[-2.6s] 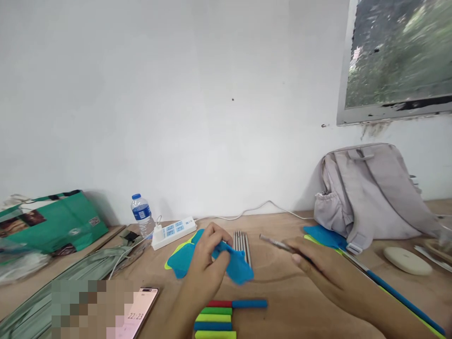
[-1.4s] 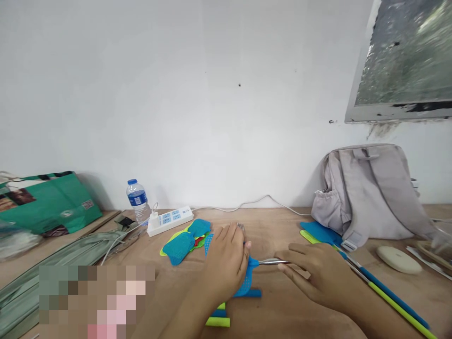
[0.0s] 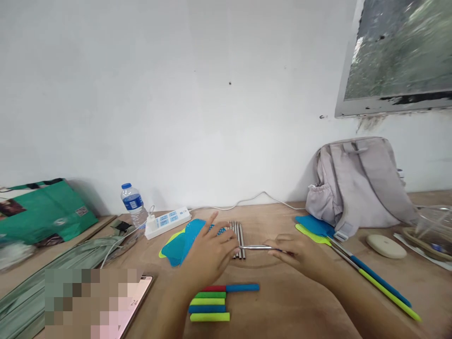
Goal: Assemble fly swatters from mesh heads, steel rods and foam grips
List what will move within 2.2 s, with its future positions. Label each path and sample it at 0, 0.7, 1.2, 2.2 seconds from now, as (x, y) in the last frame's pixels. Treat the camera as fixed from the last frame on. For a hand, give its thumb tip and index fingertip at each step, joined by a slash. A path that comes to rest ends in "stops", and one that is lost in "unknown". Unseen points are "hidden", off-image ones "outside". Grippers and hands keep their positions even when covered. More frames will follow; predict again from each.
blue mesh swatter head: (201, 235) (180, 240) (144, 229) (118, 231)
steel rod with blue grip: (267, 248) (264, 239) (254, 240) (235, 237)
left hand: (236, 248)/(238, 252) (241, 243)/(244, 239) (224, 237)/(218, 240) (226, 238)/(225, 239)
right hand: (272, 253)/(267, 254) (284, 244)/(277, 240) (291, 248)/(286, 250) (285, 243)/(284, 244)

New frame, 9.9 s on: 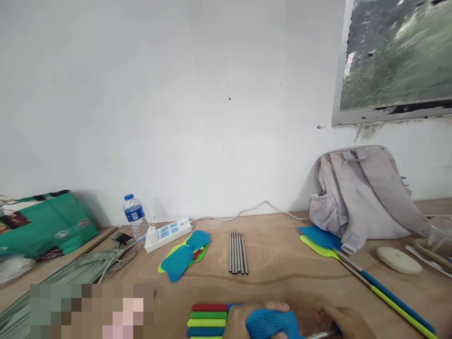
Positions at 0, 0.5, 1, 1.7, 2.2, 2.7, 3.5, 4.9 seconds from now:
blue mesh swatter head: hidden hidden (253, 307) (302, 225) (317, 236) stops
steel rod with blue grip: hidden hidden (312, 313) (355, 260) (371, 280) stops
blue foam grip: (233, 306) (233, 306) (233, 306) (233, 306) (233, 306) (257, 301) (254, 299) (254, 291)
steel rod: (245, 253) (245, 253) (245, 253) (245, 253) (245, 253) (245, 253) (256, 246) (258, 258)

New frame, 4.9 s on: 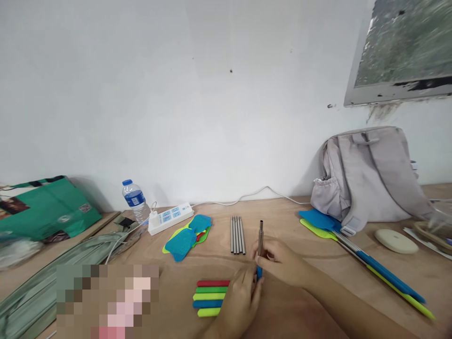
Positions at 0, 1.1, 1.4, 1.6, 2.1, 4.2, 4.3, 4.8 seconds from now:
blue foam grip: (258, 273) (263, 275) (260, 271) (258, 264) (263, 264) hidden (266, 261) (270, 260)
steel rod: (261, 241) (270, 255) (266, 251) (266, 243) (267, 235) hidden (264, 233) (268, 232)
blue mesh swatter head: (180, 243) (180, 243) (180, 243) (180, 243) (180, 243) (212, 248) (215, 253) (207, 248)
left hand: (259, 281)/(263, 271) (256, 288)/(263, 279) (255, 285)/(260, 278) (253, 274)/(257, 269) (244, 263)/(240, 249) (210, 251)/(209, 241) (211, 253)/(212, 245) (203, 242)/(204, 236)
right hand: (258, 259)/(254, 262) (271, 240)/(269, 252) (267, 240)/(265, 250) (259, 245)/(261, 258) (259, 243)/(261, 253) unknown

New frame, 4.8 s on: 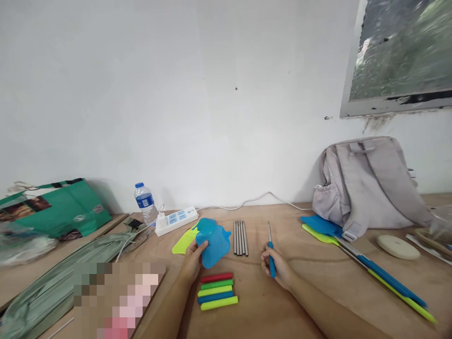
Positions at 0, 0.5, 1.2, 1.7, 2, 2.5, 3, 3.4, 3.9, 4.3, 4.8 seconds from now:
blue foam grip: (272, 261) (310, 285) (303, 276) (301, 279) (303, 280) (303, 280) (302, 283) (302, 281) (303, 281) (303, 278) (301, 273)
steel rod: (270, 234) (292, 241) (272, 262) (270, 267) (271, 267) (271, 268) (268, 277) (268, 272) (269, 271) (269, 268) (269, 266)
blue mesh swatter head: (213, 243) (217, 250) (228, 259) (230, 260) stops
left hand: (209, 242)/(209, 237) (213, 242)/(212, 237) (222, 251)/(223, 240) (224, 253)/(226, 242) (224, 253)/(226, 242) (226, 254)/(228, 244) (226, 251)/(226, 249) (222, 250)/(221, 239) (226, 255)/(219, 238) (227, 255)/(220, 240) (224, 260)/(218, 255)
right hand: (263, 253)/(267, 251) (292, 271)/(291, 265) (295, 277)/(286, 266) (295, 282)/(283, 270) (296, 282)/(284, 269) (294, 283)/(282, 269) (294, 281)/(287, 280) (295, 284)/(291, 278) (294, 284)/(289, 279) (294, 281)/(292, 278) (294, 280)/(290, 270)

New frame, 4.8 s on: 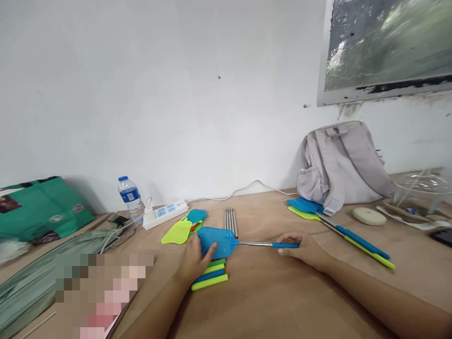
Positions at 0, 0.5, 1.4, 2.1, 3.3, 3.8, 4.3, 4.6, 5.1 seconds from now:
blue foam grip: (285, 246) (290, 245) (316, 256) (307, 251) (314, 259) (310, 262) (298, 253) (295, 260) (303, 257)
steel rod: (256, 244) (261, 244) (284, 243) (278, 240) (281, 255) (280, 257) (269, 242) (266, 255) (275, 251)
blue mesh swatter head: (217, 243) (221, 248) (238, 246) (235, 249) (236, 257) (237, 256) (224, 226) (218, 248) (233, 248)
left hand: (213, 242)/(207, 238) (219, 248)/(206, 241) (236, 251)/(237, 247) (230, 249)/(230, 240) (242, 264)/(236, 253) (240, 261)/(231, 245) (243, 254)/(246, 234) (246, 258)/(253, 244) (228, 263)/(231, 231)
right hand: (279, 252)/(276, 245) (285, 253)/(278, 245) (312, 255)/(313, 261) (300, 248)/(302, 256) (308, 262)/(311, 265) (303, 263)/(309, 269) (292, 255)/(292, 258) (290, 262)/(291, 266) (297, 260)/(301, 266)

